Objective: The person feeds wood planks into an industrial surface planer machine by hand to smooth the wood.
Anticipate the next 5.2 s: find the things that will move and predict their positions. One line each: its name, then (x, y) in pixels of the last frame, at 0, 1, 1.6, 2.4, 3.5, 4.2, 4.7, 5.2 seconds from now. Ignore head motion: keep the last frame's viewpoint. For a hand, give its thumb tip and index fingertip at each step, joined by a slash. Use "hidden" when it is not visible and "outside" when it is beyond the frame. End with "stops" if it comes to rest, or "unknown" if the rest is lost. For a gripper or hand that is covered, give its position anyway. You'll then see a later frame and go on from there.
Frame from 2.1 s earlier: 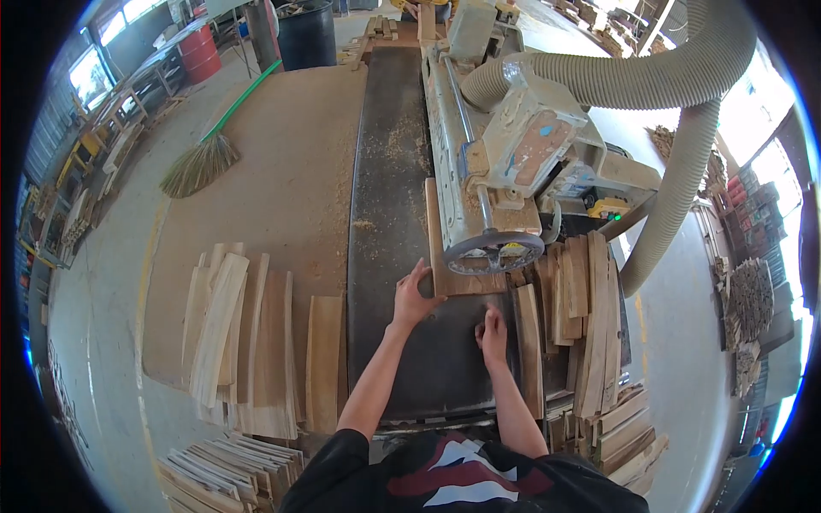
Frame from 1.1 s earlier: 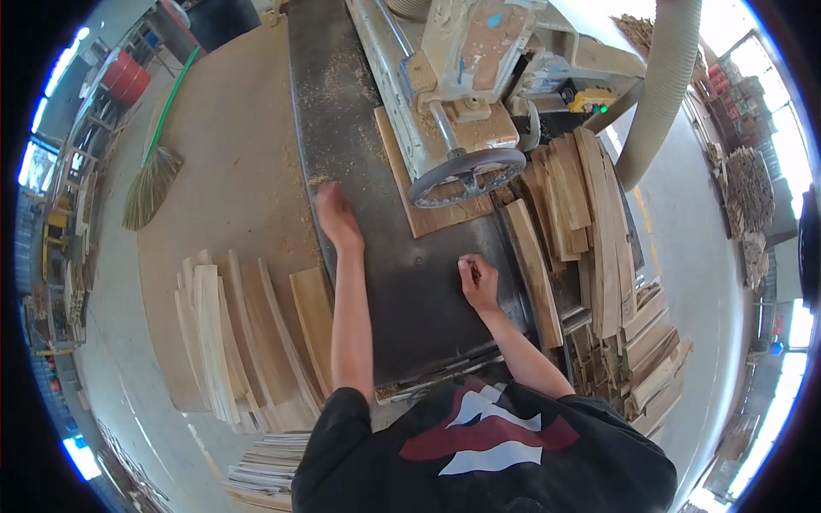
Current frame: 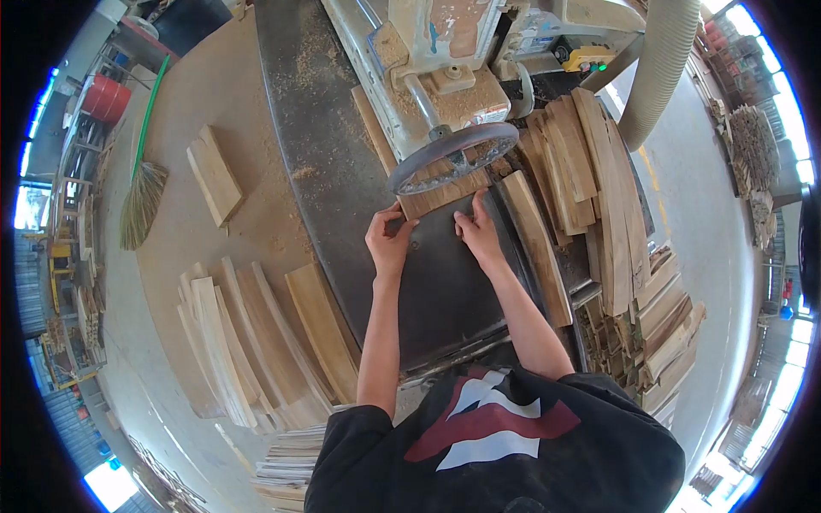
wide brown wood plank: (404, 173) (247, 158) stops
narrow tan wood plank: hidden (226, 130) (365, 243) (492, 234) (474, 199) (475, 201) (476, 205) (473, 195)
left hand: (413, 218)/(400, 208) (262, 151)/(244, 150) (417, 301)/(388, 278) (503, 309)/(507, 285) (480, 248)/(477, 220) (477, 240)/(455, 207) (478, 241)/(459, 211) (462, 222)/(455, 215)
right hand: (458, 212)/(483, 184) (456, 237)/(462, 216) (463, 248)/(467, 243) (520, 293)/(513, 307) (496, 228)/(488, 242) (496, 224)/(487, 238) (499, 224)/(489, 246) (487, 206)/(481, 224)

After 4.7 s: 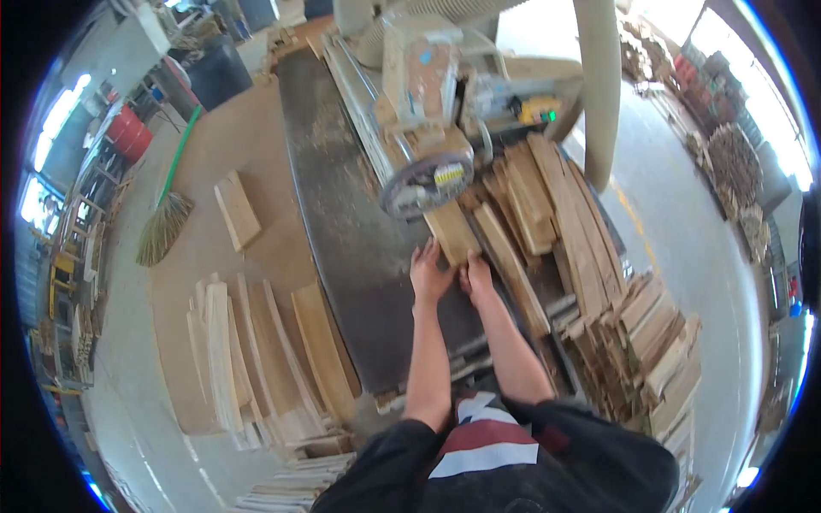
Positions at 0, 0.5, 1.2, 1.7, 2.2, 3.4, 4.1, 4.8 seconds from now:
tapered plank with pale edge: (237, 210) (237, 210) (237, 210) (236, 207) (230, 207) (442, 295) (447, 255) (429, 221)
left hand: (455, 262)/(438, 237) (442, 250)/(435, 243) (382, 233)/(379, 236) (254, 226)/(238, 225) (250, 214)/(229, 218) (460, 362)/(434, 320) (455, 311)/(440, 271) (416, 243)/(399, 231)
right hand: (472, 247)/(465, 267) (463, 236)/(457, 250) (457, 245)/(448, 249) (434, 261)/(435, 260) (437, 260)/(436, 262) (488, 348)/(495, 370) (484, 289)/(479, 309) (447, 217)/(443, 234)

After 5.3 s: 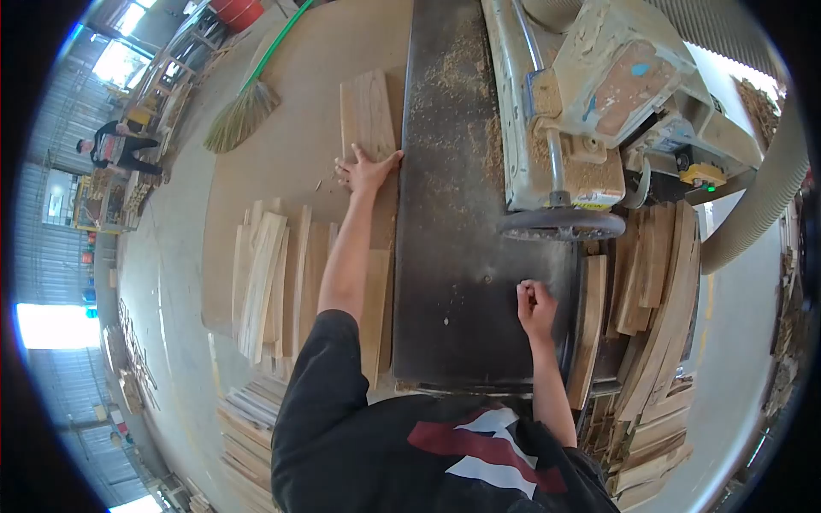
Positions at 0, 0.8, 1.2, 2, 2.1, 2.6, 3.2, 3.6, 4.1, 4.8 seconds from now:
wide brown wood plank: (368, 122) (483, 246) (526, 320) (546, 260) (545, 256) (529, 220) hidden hidden hidden hidden
thick golden-brown wood plank: (375, 312) (375, 312) (375, 312) (375, 312) (375, 312) (375, 312) (383, 337) (419, 337) (528, 324) (558, 278)
left hand: (398, 156)/(350, 144) (493, 319)/(464, 280) (491, 385)/(502, 362) (520, 300)/(527, 270) (523, 289)/(525, 258) (405, 347)/(387, 333) (361, 375)/(392, 353) (400, 382)/(427, 356) (507, 374)/(500, 343) (555, 305)/(539, 268)
right hand: (524, 286)/(525, 286) (522, 301)/(524, 300) (530, 377)/(521, 394) (565, 285)/(548, 297) (566, 274)/(549, 287) (557, 247)/(540, 251) (483, 356)/(473, 351) (443, 418)/(445, 401) (498, 394)/(498, 404) (555, 330)/(538, 342)

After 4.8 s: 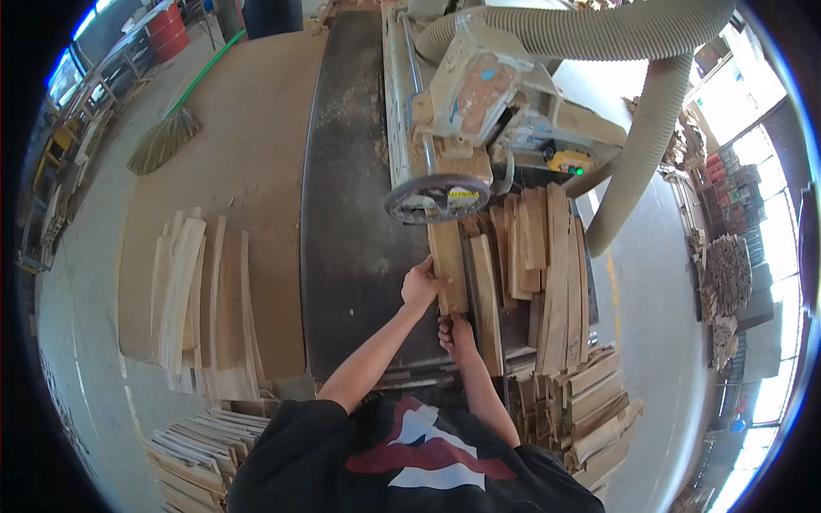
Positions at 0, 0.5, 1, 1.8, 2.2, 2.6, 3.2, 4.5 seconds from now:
wide brown wood plank: hidden (357, 4) (357, 4) (369, 134) (413, 282) (459, 301) (450, 238) hidden
thick golden-brown wood plank: (448, 265) (447, 244) hidden hidden hidden hidden hidden (284, 216)
left hand: (448, 282)/(428, 255) (439, 236)/(428, 228) (353, 210)/(338, 194) (363, 192)/(356, 180) (403, 343)/(400, 332) (435, 354)/(435, 347) (438, 272)/(436, 265) (263, 223)/(285, 210)
right hand: (454, 306)/(441, 320) (449, 258)/(435, 272) (421, 270)/(426, 257) (416, 271)/(420, 270) (426, 330)/(429, 330) (446, 346)/(437, 362) (435, 298)/(424, 315) (423, 310)/(420, 317)

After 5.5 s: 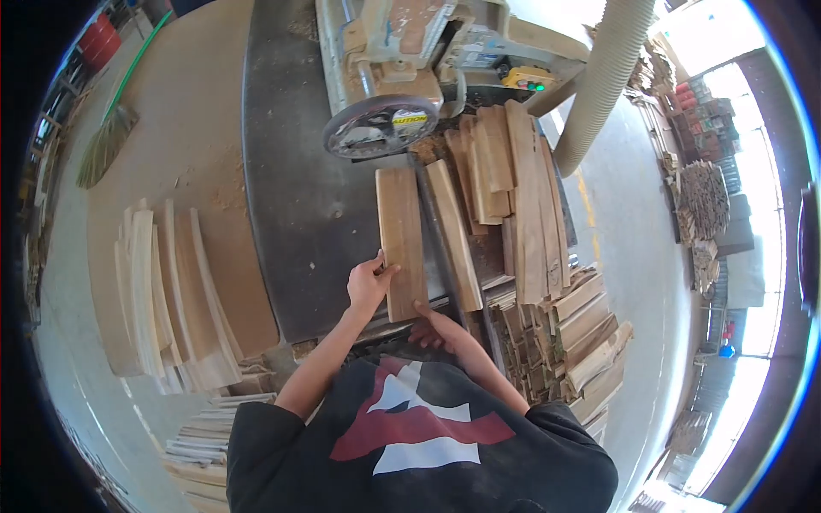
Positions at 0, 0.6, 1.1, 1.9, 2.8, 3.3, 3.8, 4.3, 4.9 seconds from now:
thick golden-brown wood plank: (402, 242) (399, 187) (386, 156) hidden hidden hidden hidden hidden hidden
pale whitish wood plank: (144, 291) (144, 291) (144, 291) (154, 292) (369, 253) (410, 218) (405, 188) (399, 156) hidden
left hand: (398, 268)/(384, 251) (390, 179)/(378, 177) (344, 232)/(342, 230) (175, 328)/(155, 317) (380, 296)/(350, 261) (419, 246)/(391, 212) (402, 184)/(381, 164) (335, 262)/(330, 249) (180, 312)/(144, 305)
right hand: (415, 304)/(411, 326) (410, 216)/(399, 235) (395, 159)/(385, 173) (376, 238)/(374, 244) (391, 325)/(402, 338) (425, 276)/(413, 295) (410, 216)/(403, 232) (400, 162)/(392, 173) (369, 224)/(365, 226)

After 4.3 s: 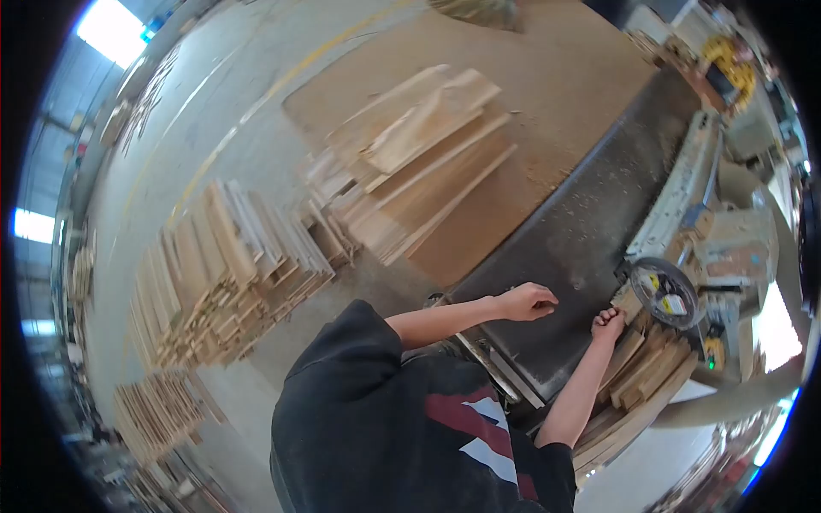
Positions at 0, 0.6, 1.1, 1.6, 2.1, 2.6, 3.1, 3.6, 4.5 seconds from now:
knotty light wood plank: (430, 122) (428, 128) (512, 266) (552, 312) (577, 347) (591, 346) (598, 339) (598, 335) (627, 301)
left hand: (552, 312)/(560, 302) (426, 177)/(412, 133) (495, 316)/(499, 297) (520, 348)/(533, 306) (540, 375)/(566, 338) (560, 380)/(580, 338) (568, 369)/(588, 329) (576, 360)/(587, 319) (564, 319)/(569, 308)
right hand: (626, 307)/(617, 307) (586, 319)/(579, 315) (529, 350)/(522, 344) (501, 366)/(498, 382) (533, 390)/(516, 396) (548, 390)/(532, 396) (556, 380)/(539, 380) (562, 372)/(548, 375) (622, 306)/(614, 298)

